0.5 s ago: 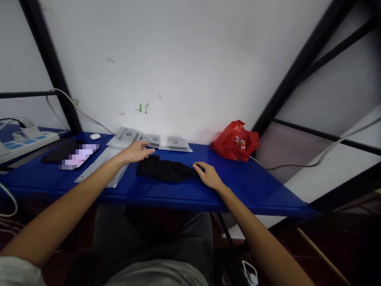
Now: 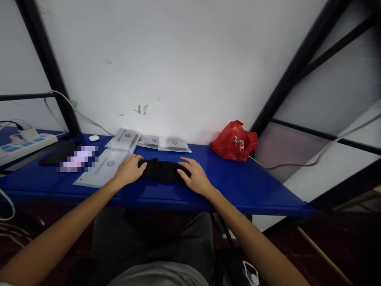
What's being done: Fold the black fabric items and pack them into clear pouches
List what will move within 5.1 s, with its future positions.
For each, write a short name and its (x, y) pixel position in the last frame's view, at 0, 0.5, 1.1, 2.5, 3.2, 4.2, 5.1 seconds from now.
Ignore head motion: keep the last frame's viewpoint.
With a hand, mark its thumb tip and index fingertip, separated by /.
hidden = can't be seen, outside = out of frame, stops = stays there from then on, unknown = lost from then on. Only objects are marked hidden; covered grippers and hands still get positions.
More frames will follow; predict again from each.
black fabric sleeve: (163, 171) (157, 169) (163, 168) (150, 168) (158, 165) (193, 165) (203, 171)
large frosted pouch with logo: (104, 168) (104, 168) (104, 168) (104, 168) (97, 166) (159, 152) (162, 161)
left hand: (146, 162)/(144, 160) (145, 167)/(138, 173) unknown
right hand: (179, 170)/(177, 163) (161, 173)/(159, 172) (191, 164)/(187, 165) (161, 167)/(154, 167) (155, 163)/(157, 155) (188, 161)/(186, 156) (171, 169)/(165, 161)

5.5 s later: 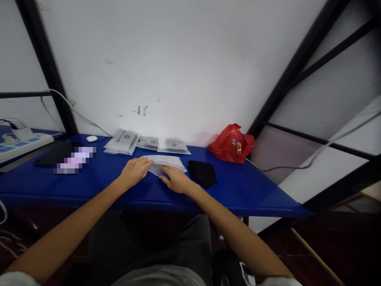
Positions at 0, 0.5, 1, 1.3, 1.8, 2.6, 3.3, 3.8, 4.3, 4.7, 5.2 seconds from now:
black fabric sleeve: (202, 173) (199, 170) (197, 168) (197, 169) (192, 170) (170, 171) (166, 173) (164, 175) hidden hidden hidden
large frosted pouch with logo: (164, 164) (159, 161) (159, 160) (163, 162) (164, 161) (160, 158) (173, 166) (169, 167) (165, 170) stops
left hand: (150, 164)/(152, 164) (146, 165)/(148, 164) (146, 165)/(147, 165) (148, 164)/(150, 164) (148, 163)/(151, 163) (158, 163)/(157, 166) (166, 169)/(170, 171) (156, 168)/(161, 165) (152, 180)/(158, 175) (150, 185)/(157, 180) (143, 185)/(154, 182)
right hand: (160, 176)/(158, 168) (194, 182)/(195, 164) (199, 174)/(197, 163) (202, 176)/(195, 163) (200, 176)/(191, 167) (182, 180)/(168, 168) unknown

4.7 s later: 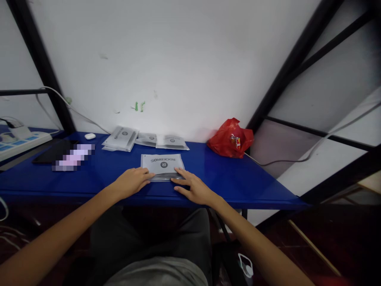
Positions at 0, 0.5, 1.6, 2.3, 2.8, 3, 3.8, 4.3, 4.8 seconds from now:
left hand: (148, 180)/(155, 176) (142, 181)/(153, 178) (145, 176)/(152, 176) (148, 160)/(154, 161) (152, 160)/(155, 162) (155, 159)/(158, 161) (152, 156)/(153, 158) (158, 160)/(162, 163) (145, 154)/(149, 157)
right hand: (176, 189)/(171, 180) (176, 188)/(171, 181) (176, 179)/(174, 178) (177, 167)/(174, 167) (177, 163)/(177, 164) (167, 164)/(166, 157) (165, 161)/(163, 158) (162, 162)/(160, 163) (175, 162)/(173, 164)

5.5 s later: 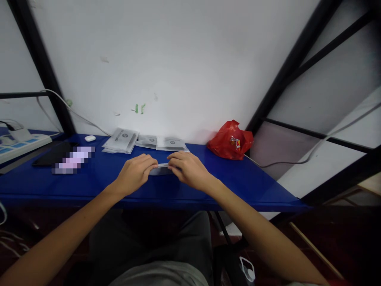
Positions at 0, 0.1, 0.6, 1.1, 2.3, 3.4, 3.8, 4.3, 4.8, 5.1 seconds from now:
large frosted pouch with logo: (161, 168) (161, 169) (165, 161) (161, 165) (162, 166) (155, 169) (142, 167) (141, 171) (117, 175) (103, 175)
left hand: (157, 164)/(158, 168) (156, 164)/(157, 168) (149, 161)/(151, 164) (140, 169)/(140, 166) (142, 171)/(142, 173) (134, 166)/(135, 162) (150, 168)/(152, 162) (162, 169)/(159, 164) (140, 172)/(139, 162) (128, 170)/(128, 162)
right hand: (170, 167)/(167, 169) (171, 167)/(169, 170) (185, 165)/(183, 167) (185, 172)/(183, 167) (184, 173)/(183, 172) (178, 165)/(177, 167) (168, 161)/(167, 162) (181, 164)/(179, 164) stops

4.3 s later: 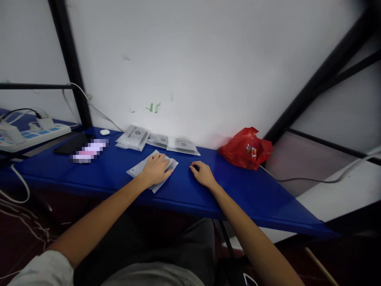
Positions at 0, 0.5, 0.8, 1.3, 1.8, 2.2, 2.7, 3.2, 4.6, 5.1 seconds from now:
large frosted pouch with logo: (152, 170) (128, 171) (115, 170) (113, 163) stops
small frosted pouch with logo: (183, 145) (183, 145) (183, 145) (183, 145) (183, 145) (183, 145) (183, 145) (183, 145) (177, 160) (177, 164)
left hand: (173, 171)/(170, 164) (151, 170)/(150, 161) (139, 167)/(139, 159) (136, 159)/(135, 154) (136, 159)/(133, 155) (140, 156)/(137, 153) (146, 153)/(145, 152) (165, 165)/(163, 159) (173, 175)/(176, 172) (167, 172)/(170, 174)
right hand: (191, 167)/(189, 167) (189, 168)/(187, 165) (189, 168)/(187, 165) (189, 168)/(187, 165) (189, 168)/(187, 165) (189, 168)/(187, 165) (189, 168)/(187, 164) (189, 173)/(189, 167) (187, 172)/(183, 172) (186, 177)/(183, 176)

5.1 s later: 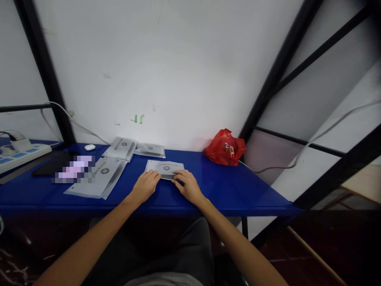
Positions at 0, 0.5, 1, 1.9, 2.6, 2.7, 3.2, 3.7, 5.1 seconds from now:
small frosted pouch with logo: (165, 169) (159, 168) (158, 168) (156, 168) (156, 168) (157, 168) (155, 169) (162, 169) (166, 177)
left hand: (155, 178)/(159, 180) (147, 175)/(153, 175) (149, 175)/(153, 175) (168, 177)/(168, 179) (165, 178)/(164, 180) (165, 178)/(165, 180) (161, 178)/(161, 179) (151, 176)/(151, 178) (162, 178)/(161, 173)
right hand: (174, 181)/(172, 180) (180, 177)/(177, 176) (178, 177)/(175, 178) (178, 177)/(174, 178) (174, 179)/(170, 178) (172, 180)/(167, 178) (173, 178)/(166, 179) (184, 176)/(177, 177) (180, 177)/(181, 175)

